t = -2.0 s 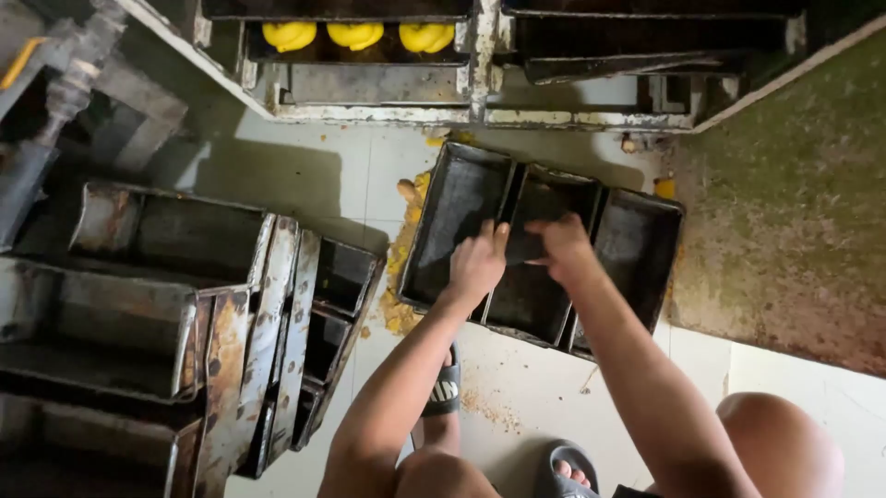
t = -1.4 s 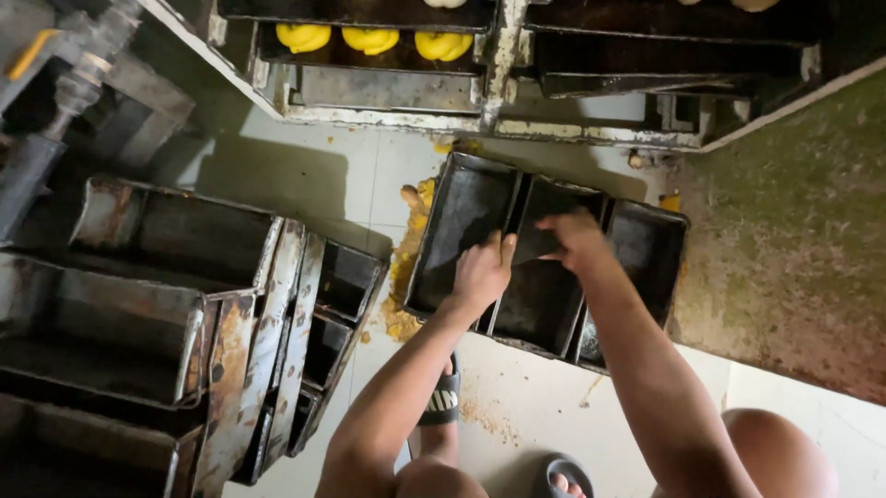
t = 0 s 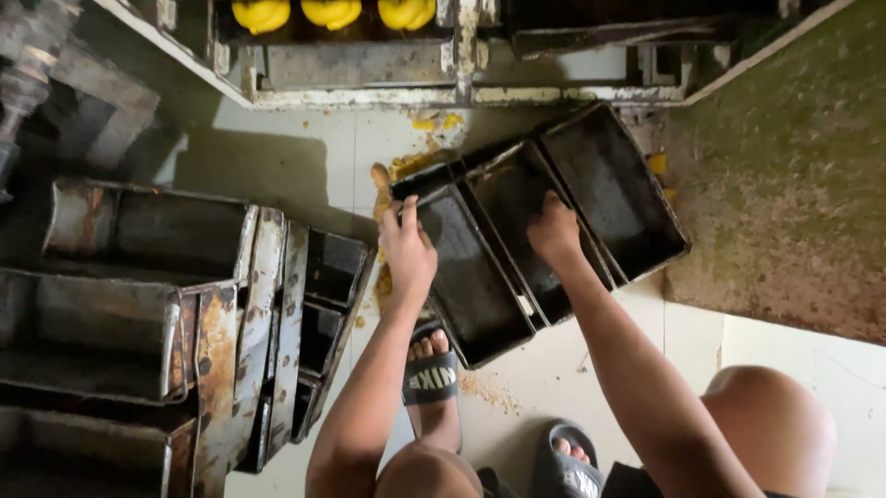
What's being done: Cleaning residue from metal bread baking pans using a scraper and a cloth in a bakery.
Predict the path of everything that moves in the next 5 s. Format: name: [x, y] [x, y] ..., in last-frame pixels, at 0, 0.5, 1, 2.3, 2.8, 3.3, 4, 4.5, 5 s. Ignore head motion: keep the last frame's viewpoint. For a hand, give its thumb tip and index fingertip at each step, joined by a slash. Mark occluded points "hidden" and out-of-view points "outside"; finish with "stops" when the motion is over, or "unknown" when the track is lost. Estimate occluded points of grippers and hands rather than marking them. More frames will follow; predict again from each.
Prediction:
flat dark scraper: [540, 208] [557, 220] [512, 234] [555, 219] [523, 220] [512, 249] [521, 205] [504, 207] [507, 209]
left hand: [416, 224]/[412, 195] [409, 234]/[383, 211] [397, 232]/[392, 215] [397, 225]/[384, 204] [395, 227]/[384, 209] stops
right hand: [536, 215]/[544, 207] [556, 239]/[571, 217] [513, 233]/[514, 231] [553, 226]/[559, 222] [511, 222]/[521, 213] [524, 263]/[522, 264] [520, 213]/[526, 211] [506, 220]/[505, 204] [515, 224]/[516, 209]

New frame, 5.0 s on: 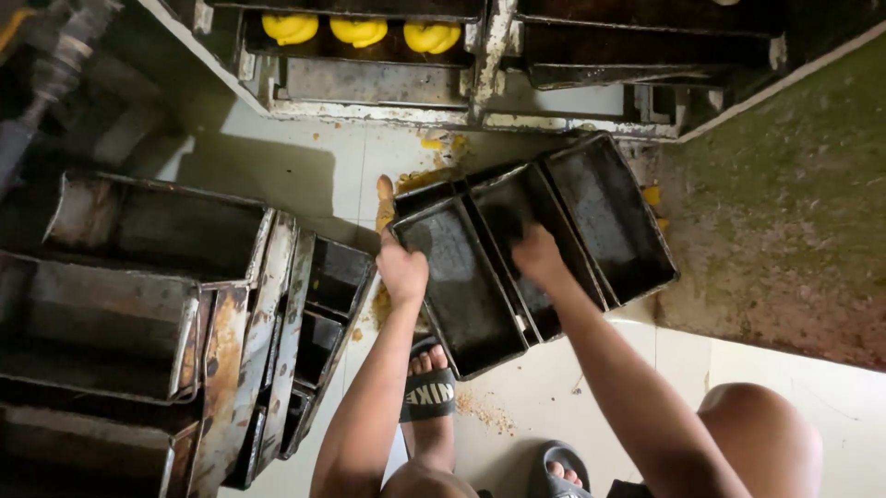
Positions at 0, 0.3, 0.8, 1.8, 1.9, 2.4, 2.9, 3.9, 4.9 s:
dark three-compartment loaf pan: [532, 252] [534, 252] [527, 251] [551, 274] [550, 270] [542, 247] [538, 248] [532, 242] [533, 233]
flat dark scraper: [514, 230] [540, 213] [530, 202] [542, 272] [552, 280] [569, 239] [516, 214] [493, 210] [548, 201]
left hand: [407, 244]/[393, 226] [412, 248]/[398, 231] [410, 251]/[390, 227] [463, 230]/[453, 208] [517, 220]/[506, 194] [463, 250]/[460, 219] [463, 244]/[456, 215] [458, 242]/[447, 214] [458, 236]/[447, 203]
right hand: [521, 244]/[522, 230] [542, 248]/[553, 214] [536, 223]/[539, 208] [531, 274]/[547, 273] [550, 296]/[561, 296] [548, 254]/[554, 247] [505, 219]/[528, 223] [495, 212]/[502, 204] [551, 203]/[570, 209]

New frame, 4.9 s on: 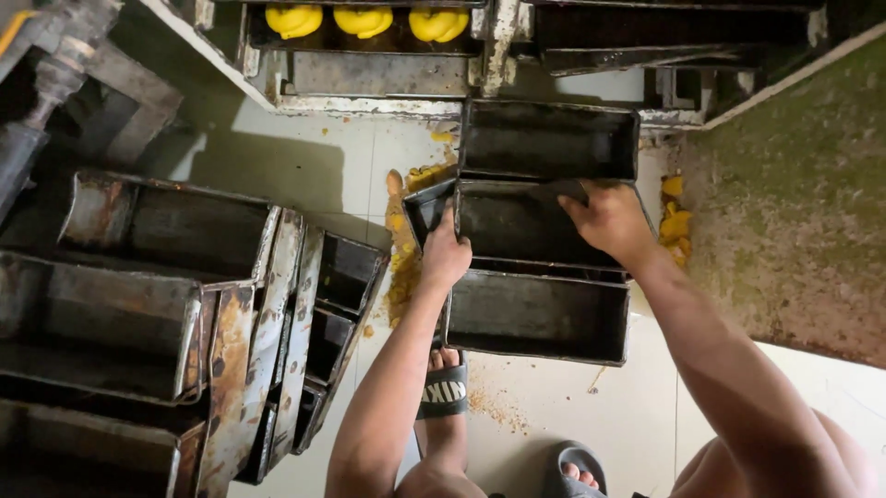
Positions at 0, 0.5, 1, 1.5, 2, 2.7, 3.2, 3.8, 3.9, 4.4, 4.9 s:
dark three-compartment loaf pan: [543, 228] [549, 236] [545, 232] [546, 232] [505, 252] [558, 252] [556, 244] [563, 237] [562, 240] [564, 231] [558, 228]
flat dark scraper: [558, 195] [525, 190] [568, 209] [613, 228] [680, 245] [598, 223] [597, 250] [457, 279] [466, 284] [462, 268] [458, 273]
left hand: [464, 233]/[453, 199] [468, 238]/[457, 203] [468, 235]/[455, 200] [472, 236]/[457, 206] [455, 308]/[425, 268] [450, 261]/[412, 232] [424, 239]/[422, 233] [427, 255]/[421, 242] [435, 248]/[426, 236] [434, 236]/[431, 233] [419, 248]/[428, 245]
right hand: [562, 197]/[582, 203] [535, 197]/[551, 195] [557, 213]/[570, 213] [621, 229]/[620, 225] [683, 249]/[708, 237] [596, 221]/[609, 206] [596, 256]/[616, 231] [453, 295]/[450, 270] [459, 289]/[461, 274] [454, 279]/[455, 275] [460, 293]/[458, 278]

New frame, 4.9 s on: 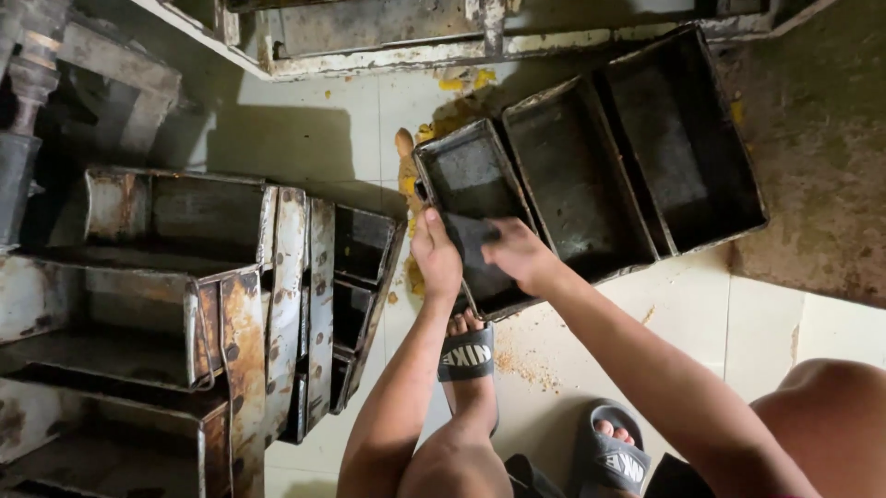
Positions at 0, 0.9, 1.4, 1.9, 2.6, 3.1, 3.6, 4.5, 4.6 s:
flat dark scraper: [472, 237] [468, 234] [458, 194] [452, 183] [459, 184] [458, 198] [459, 183] [485, 189] [473, 192]
left hand: [430, 213]/[439, 209] [425, 216]/[435, 219] [441, 211]/[429, 193] [442, 214]/[420, 183] [449, 215]/[428, 183] [442, 215]/[423, 184] [442, 212]/[423, 183] [448, 214]/[433, 197] [448, 212]/[432, 194]
right hand: [475, 257]/[473, 242] [469, 251]/[461, 232] [448, 203]/[461, 193] [441, 191]/[444, 167] [450, 193]/[449, 166] [449, 193]/[447, 169] [451, 192]/[446, 166] [480, 188]/[487, 180] [470, 191]/[478, 178]

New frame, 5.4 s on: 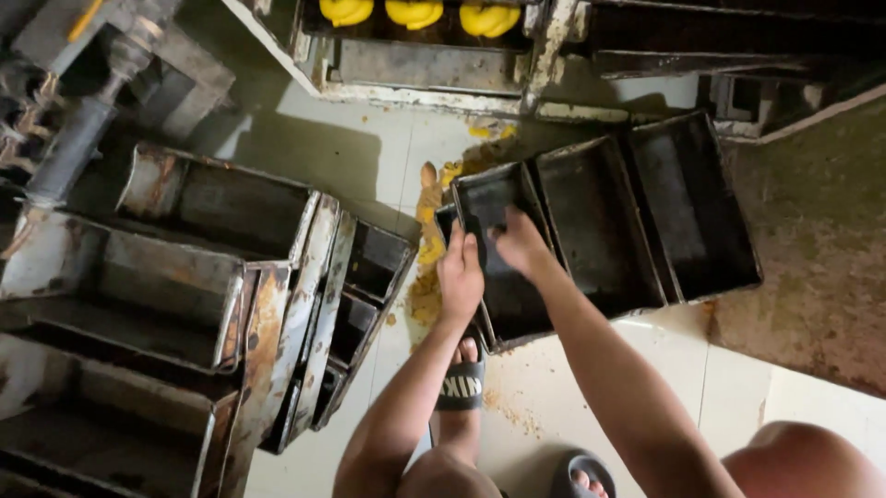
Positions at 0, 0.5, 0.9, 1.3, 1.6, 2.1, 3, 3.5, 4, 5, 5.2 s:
flat dark scraper: [491, 225] [493, 211] [492, 225] [497, 208] [499, 227] [541, 186] [548, 189] [486, 210] [494, 205] [495, 203] [524, 217]
left hand: [472, 238]/[461, 218] [474, 238]/[464, 218] [470, 240]/[461, 222] [475, 235]/[469, 223] [462, 189]/[453, 180] [462, 191]/[460, 178] [455, 204]/[457, 193] [459, 208]/[462, 205] [450, 208]/[452, 197] [451, 209]/[450, 198] [454, 211]/[448, 186]
right hand: [490, 228]/[495, 211] [502, 222]/[505, 189] [498, 235]/[500, 235] [508, 219]/[510, 192] [493, 222]/[488, 216] [520, 179]/[532, 179] [533, 203]/[542, 197] [488, 223]/[490, 224] [499, 204]/[501, 191] [503, 201]/[505, 194] [538, 219]/[537, 216]

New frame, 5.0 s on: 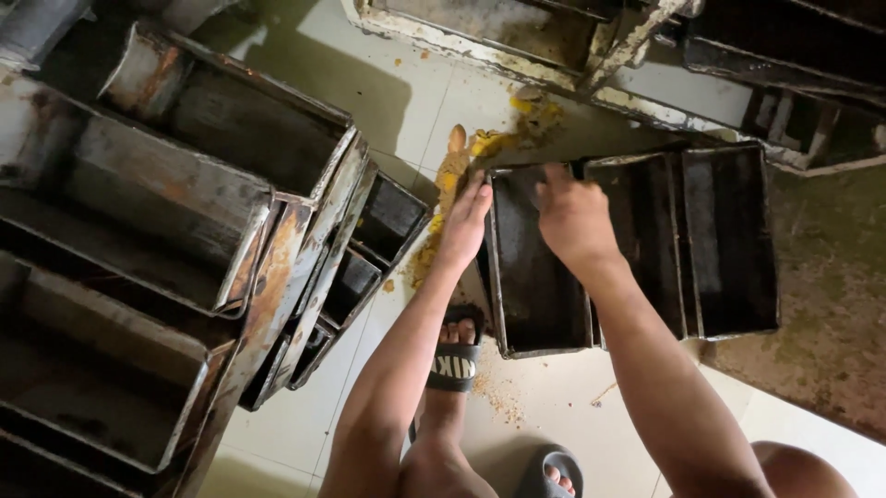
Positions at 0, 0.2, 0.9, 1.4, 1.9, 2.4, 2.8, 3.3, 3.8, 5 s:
dark three-compartment loaf pan: [634, 249] [634, 251] [613, 238] [634, 243] [635, 240] [632, 244] [634, 242] [626, 238] stops
flat dark scraper: [534, 187] [563, 209] [583, 311] [516, 298] [490, 292] [508, 285] [523, 283] [597, 298] [598, 298] [589, 300]
left hand: [489, 184]/[483, 172] [490, 186]/[486, 159] [480, 252]/[477, 235] [550, 203]/[530, 188] [547, 196]/[537, 180] [547, 205]/[538, 198] [546, 200]/[537, 192] [533, 222]/[536, 187] [534, 218]/[535, 185] [548, 213]/[532, 183]
right hand: [545, 186]/[547, 179] [578, 213]/[577, 209] [586, 327]/[578, 304] [522, 320]/[536, 323] [505, 321]/[509, 310] [504, 294]/[508, 304] [528, 295]/[533, 300] [590, 306]/[599, 329] [593, 305]/[600, 323] [583, 304]/[589, 324]

